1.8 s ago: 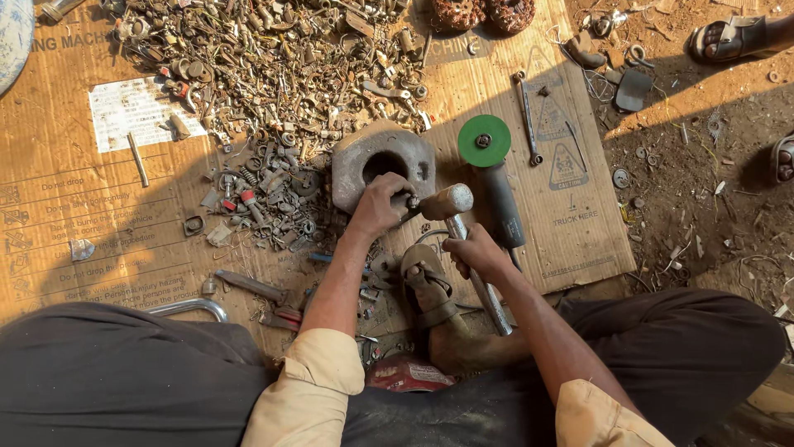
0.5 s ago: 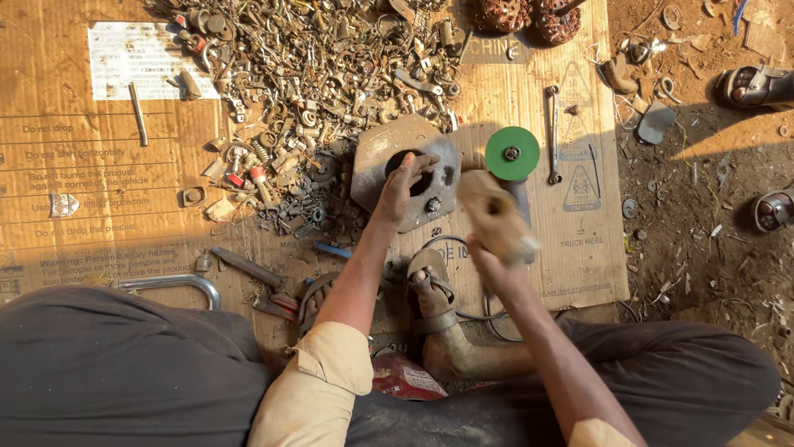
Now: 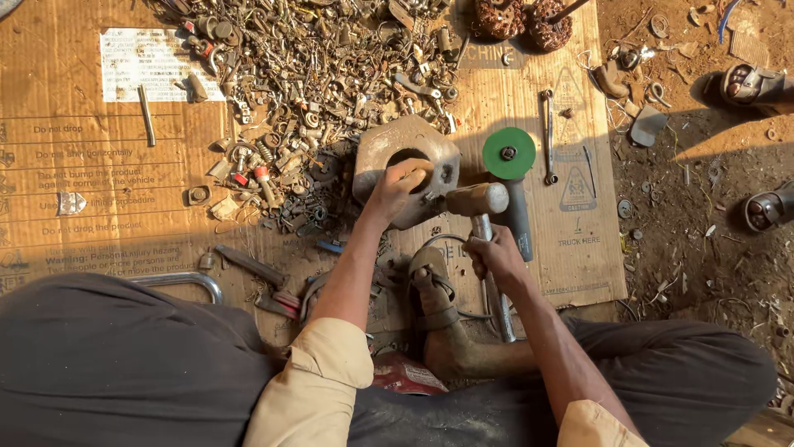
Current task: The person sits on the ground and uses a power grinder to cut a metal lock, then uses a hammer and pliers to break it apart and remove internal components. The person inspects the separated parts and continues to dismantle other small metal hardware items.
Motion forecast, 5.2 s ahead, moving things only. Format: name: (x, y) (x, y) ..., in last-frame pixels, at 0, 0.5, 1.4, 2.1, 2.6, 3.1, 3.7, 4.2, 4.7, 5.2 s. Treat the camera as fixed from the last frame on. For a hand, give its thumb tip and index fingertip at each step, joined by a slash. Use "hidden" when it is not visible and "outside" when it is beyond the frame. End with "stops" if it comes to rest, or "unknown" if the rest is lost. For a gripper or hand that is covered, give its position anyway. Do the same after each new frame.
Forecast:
steel-handled hammer: (483, 226) (492, 246) (470, 261) (467, 255) (476, 243) (478, 243) (484, 250) (474, 247) (480, 233) (480, 233)
left hand: (426, 170)/(438, 166) (420, 195)/(430, 181) (425, 171)/(433, 157) (141, 74)/(116, 56) (400, 231)/(407, 226) (343, 316)/(348, 315) (357, 300)/(353, 305) (354, 310)/(347, 313) (363, 306)/(356, 308) (365, 307)/(359, 312)
right hand: (469, 243)/(475, 247) (479, 262)/(486, 265) (459, 278)/(472, 266) (461, 269)/(473, 259) (473, 259)/(480, 245) (471, 265)/(474, 246) (465, 243)/(467, 232) (459, 276)/(464, 280) (444, 254)/(444, 249) (425, 208)/(435, 196)

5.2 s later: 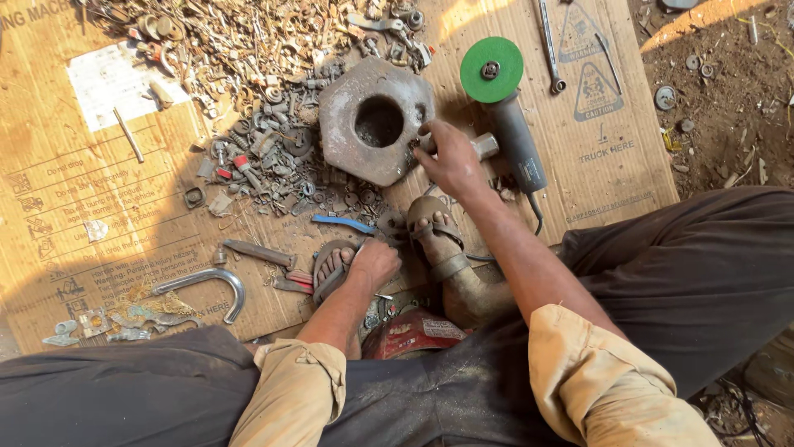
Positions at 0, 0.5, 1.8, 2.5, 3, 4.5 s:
small metal lock cylinder: (414, 144) (403, 122) (247, 193) (294, 205) (303, 201) (275, 185)
left hand: (389, 265)/(384, 271) (400, 217)/(401, 205) (325, 229)/(311, 212) (343, 229)/(342, 200) (355, 229)/(348, 198) (333, 214)/(347, 191)
right hand: (418, 151)/(427, 136) (409, 127)/(404, 124) (358, 236)/(349, 208) (393, 216)/(370, 210) (401, 209)/(368, 209) (412, 196)/(361, 197)

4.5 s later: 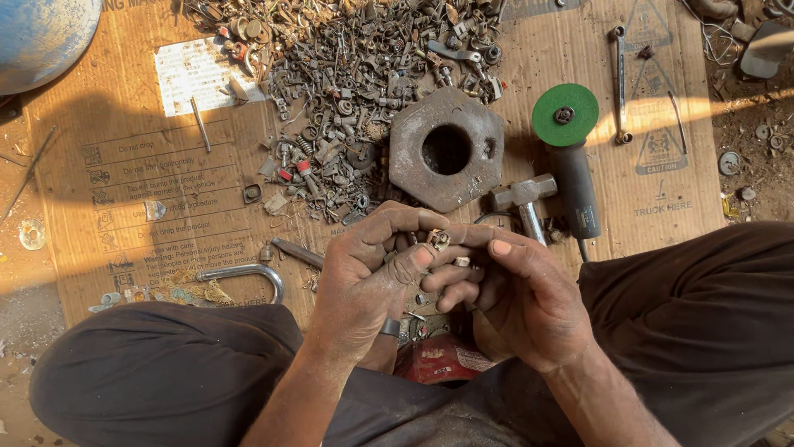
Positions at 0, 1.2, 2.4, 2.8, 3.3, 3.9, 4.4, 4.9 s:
small metal lock cylinder: (438, 240) (414, 232) (426, 231) (450, 255) (466, 266) (471, 267) (467, 263) (472, 274)
left hand: (431, 250)/(443, 229) (401, 242)/(410, 218) (413, 251)/(415, 212) (441, 276)/(447, 244) (449, 273)/(465, 250) (459, 281)/(452, 260) (455, 274)/(447, 261) (461, 282)/(451, 270)
right hand: (501, 241)/(444, 230) (477, 251)/(445, 218) (478, 248)/(451, 206) (485, 261)/(457, 252) (492, 266)/(473, 286) (500, 261)/(464, 288) (491, 268)/(453, 256) (492, 284)/(465, 259)

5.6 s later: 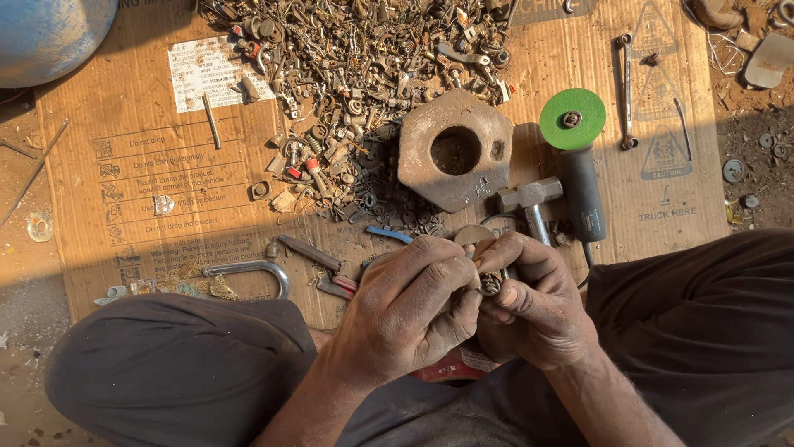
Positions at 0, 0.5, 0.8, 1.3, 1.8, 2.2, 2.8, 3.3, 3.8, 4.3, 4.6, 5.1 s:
small metal lock cylinder: (490, 284) (491, 260) (479, 264) (476, 268) (492, 260) (490, 274) (478, 262) (476, 264) (478, 257) (486, 261) (484, 258) (482, 254)
left hand: (485, 290)/(470, 279) (482, 290)/(468, 281) (468, 276)/(457, 270) (447, 261)/(445, 256) (448, 257)/(445, 234) (480, 282)/(483, 266) (467, 277)/(470, 254) (460, 276)/(465, 256) (469, 276)/(477, 247) (480, 275)/(481, 252) (477, 267)/(478, 251) (485, 272)/(485, 242)
right hand: (510, 287)/(489, 270) (502, 273)/(493, 245) (497, 276)/(482, 256) (502, 272)/(472, 261) (516, 268)/(491, 259) (504, 288)/(494, 269) (490, 280)/(490, 250) (481, 284)/(484, 252) (494, 265)/(482, 236) (501, 268)/(495, 248) (502, 258)/(487, 250) (508, 249)/(482, 241)

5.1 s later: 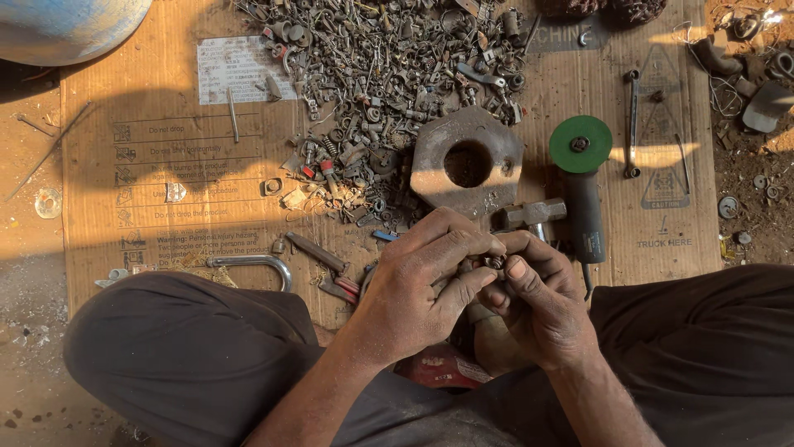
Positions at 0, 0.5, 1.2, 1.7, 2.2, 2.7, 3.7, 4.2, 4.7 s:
small metal lock cylinder: (494, 261) (498, 261) (499, 264) (495, 272) (494, 277) (487, 263) (492, 268) (496, 264) (481, 271)
left hand: (497, 277)/(500, 247) (488, 265)/(499, 243) (494, 274)/(493, 259) (485, 278)/(480, 267) (430, 222)/(429, 215) (484, 268)/(478, 250) (483, 266)/(473, 260) (488, 274)/(495, 246) (477, 286)/(462, 280)
right hand: (518, 259)/(492, 250) (519, 260)/(494, 244) (501, 277)/(502, 253) (493, 288)/(492, 262) (509, 280)/(492, 262) (500, 275)/(494, 249) (507, 267)/(489, 258) (518, 263)/(497, 251) (495, 274)/(487, 268)

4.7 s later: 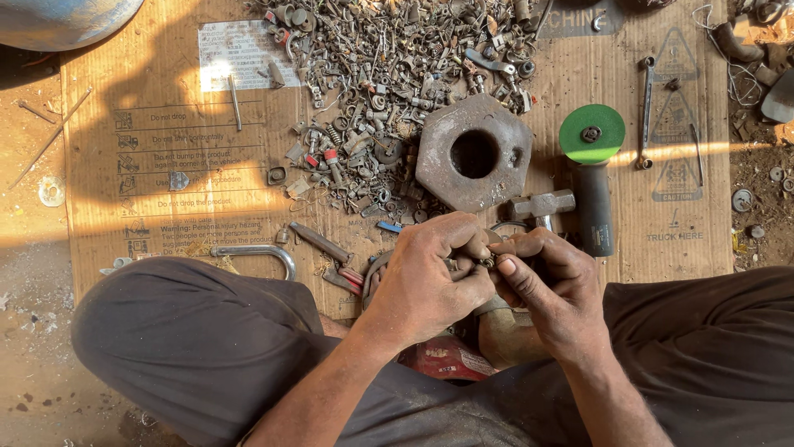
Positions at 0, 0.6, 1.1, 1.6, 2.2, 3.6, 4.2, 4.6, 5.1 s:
small metal lock cylinder: (489, 261) (513, 258) (508, 255) (498, 253) (511, 255) (513, 251) (513, 252) (516, 253) (499, 260)
left hand: (485, 276)/(470, 270) (497, 275)/(498, 257) (488, 264)/(493, 251) (495, 267)/(493, 240) (495, 275)/(505, 248) (510, 265)/(500, 246) (511, 266)/(505, 243) (505, 266)/(510, 243) (498, 268)/(499, 244)
right hand: (503, 265)/(495, 259) (536, 247)/(523, 257) (533, 244)/(516, 249) (517, 256)/(512, 245) (534, 252)/(531, 245) (534, 253)/(525, 245) (529, 261)/(527, 243) (538, 260)/(530, 244) (507, 276)/(519, 254)

